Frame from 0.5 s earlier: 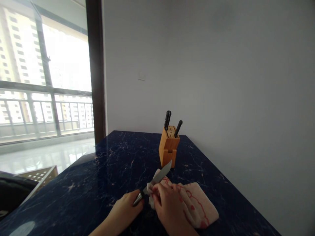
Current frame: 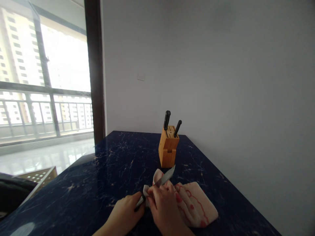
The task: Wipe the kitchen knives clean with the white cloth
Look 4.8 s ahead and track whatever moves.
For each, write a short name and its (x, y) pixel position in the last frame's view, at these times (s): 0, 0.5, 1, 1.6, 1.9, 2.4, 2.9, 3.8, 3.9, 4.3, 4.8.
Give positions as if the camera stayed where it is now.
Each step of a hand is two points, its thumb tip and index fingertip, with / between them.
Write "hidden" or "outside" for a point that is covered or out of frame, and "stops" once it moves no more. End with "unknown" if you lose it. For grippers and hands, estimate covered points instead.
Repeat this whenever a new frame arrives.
steel kitchen knife: (159, 183) (159, 182) (158, 183) (158, 182) (155, 181) (157, 183) (154, 181) (147, 170) (146, 171) (150, 177) (151, 191)
left hand: (141, 203)/(144, 205) (141, 202)/(145, 204) (141, 202)/(143, 206) (140, 203)/(145, 205) (140, 202)/(144, 205) (140, 202)/(144, 204) (140, 200)/(141, 206) (141, 185)/(137, 192) (141, 185)/(136, 191) (145, 192)/(143, 191) (147, 199)/(150, 200)
right hand: (153, 196)/(149, 195) (153, 196)/(148, 197) (153, 197)/(148, 198) (152, 197)/(147, 196) (151, 196)/(146, 195) (150, 198)/(145, 195) (155, 196)/(150, 192) (163, 186)/(162, 185) (163, 186)/(162, 184) (171, 178)/(169, 177) (160, 188)/(156, 187)

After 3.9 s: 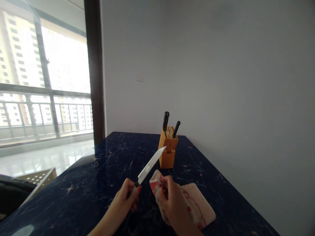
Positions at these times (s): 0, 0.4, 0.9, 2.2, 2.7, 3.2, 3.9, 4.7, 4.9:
steel kitchen knife: (145, 172) (149, 178) (150, 192) (164, 179) (152, 193) (152, 188) (151, 187) (153, 191) (152, 192)
left hand: (140, 186)/(135, 192) (144, 192)/(142, 192) (146, 200)/(149, 201) (146, 200)/(148, 202) (146, 200)/(148, 202) (145, 197)/(148, 200) (145, 195)/(147, 201) (146, 202)/(149, 204) (146, 202)/(149, 203)
right hand: (161, 187)/(161, 185) (169, 179)/(167, 177) (158, 189)/(155, 188) (158, 189)/(153, 186) (160, 187)/(156, 183) (165, 186)/(160, 187) (164, 189)/(160, 189) (164, 185)/(161, 186) (162, 185)/(160, 187)

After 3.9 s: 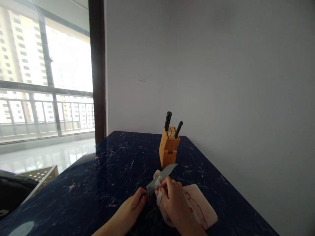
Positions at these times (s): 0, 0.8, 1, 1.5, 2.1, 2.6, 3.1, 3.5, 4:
steel kitchen knife: (153, 187) (155, 191) (154, 192) (155, 186) (154, 190) (156, 192) stops
white cloth with red pattern: (191, 203) (192, 203) (191, 204) (190, 204) (194, 205) (198, 203) (177, 205) (178, 204) (174, 207)
left hand: (147, 195)/(149, 201) (148, 202)/(150, 204) (148, 202)/(150, 203) (148, 198)/(151, 202) (148, 198)/(149, 204) (148, 202)/(151, 205) stops
right hand: (166, 189)/(161, 189) (165, 186)/(163, 186) (164, 186)/(162, 188) (162, 191)/(158, 192) (168, 183)/(165, 184) (171, 179)/(168, 178) (174, 176)/(171, 175) (176, 175)/(174, 173) (174, 178)/(171, 177)

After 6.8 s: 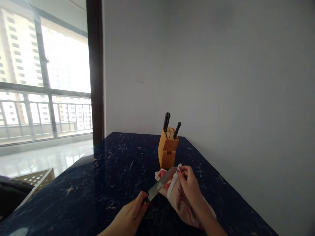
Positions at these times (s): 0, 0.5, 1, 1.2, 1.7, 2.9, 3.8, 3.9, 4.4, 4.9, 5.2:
steel kitchen knife: (155, 189) (153, 193) (153, 193) (164, 182) (153, 191) (157, 187) (160, 185) (159, 185) (163, 183) (166, 180) (163, 184)
white cloth with red pattern: (180, 201) (190, 203) (189, 202) (188, 204) stops
left hand: (147, 202)/(150, 203) (148, 202)/(150, 203) (148, 202)/(151, 204) (148, 204)/(152, 203) (149, 206)/(150, 206) (146, 208)/(149, 206) stops
right hand: (180, 171)/(180, 170) (163, 188)/(159, 187) (160, 191)/(156, 191) (158, 195)/(154, 196) (161, 194)/(156, 193) (156, 201)/(153, 202) (155, 200)/(153, 201) (156, 201)/(153, 202) (160, 197)/(157, 196) (159, 193)/(155, 191) (156, 202)/(151, 199)

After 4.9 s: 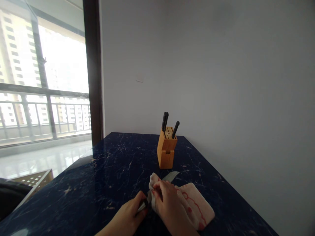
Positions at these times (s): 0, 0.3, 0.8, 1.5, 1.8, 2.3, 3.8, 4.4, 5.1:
steel kitchen knife: (164, 180) (162, 184) (155, 184) (155, 184) (163, 183) (158, 184) (133, 177) (129, 182) (130, 191)
white cloth with red pattern: (187, 204) (186, 204) (185, 204) (186, 204) (187, 204) (186, 204) (184, 202) (191, 200) (191, 198)
left hand: (145, 209)/(148, 207) (145, 210)/(149, 200) (146, 206)/(147, 204) (146, 207)/(148, 206) (146, 210)/(150, 202) (146, 208)/(148, 200) (142, 187)/(148, 185) (136, 182)/(139, 189) (139, 188)/(134, 204)
right hand: (158, 192)/(153, 191) (154, 201)/(149, 199) (154, 201)/(149, 200) (158, 200)/(152, 198) (155, 197)/(151, 195) (152, 201)/(149, 200) (146, 204)/(148, 190) (157, 200)/(153, 191) (164, 188)/(156, 187)

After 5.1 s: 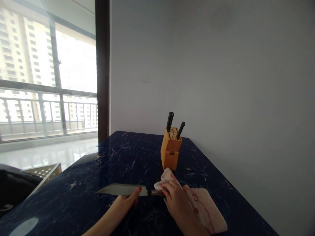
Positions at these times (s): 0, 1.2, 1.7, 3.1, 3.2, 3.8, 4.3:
white cloth with red pattern: (195, 203) (188, 202) (189, 203) (190, 203) (191, 203) (194, 203) (191, 203)
left hand: (142, 187)/(136, 203) (143, 190)/(141, 209) (145, 192)/(140, 209) (142, 185)/(135, 206) (141, 185)/(134, 206) (138, 184)/(131, 205) (141, 185)/(135, 207)
right hand: (167, 190)/(158, 188) (157, 193)/(151, 189) (157, 193)/(154, 194) (158, 192)/(153, 195) (163, 191)/(158, 193) (168, 190)/(162, 191) (158, 192)/(153, 194)

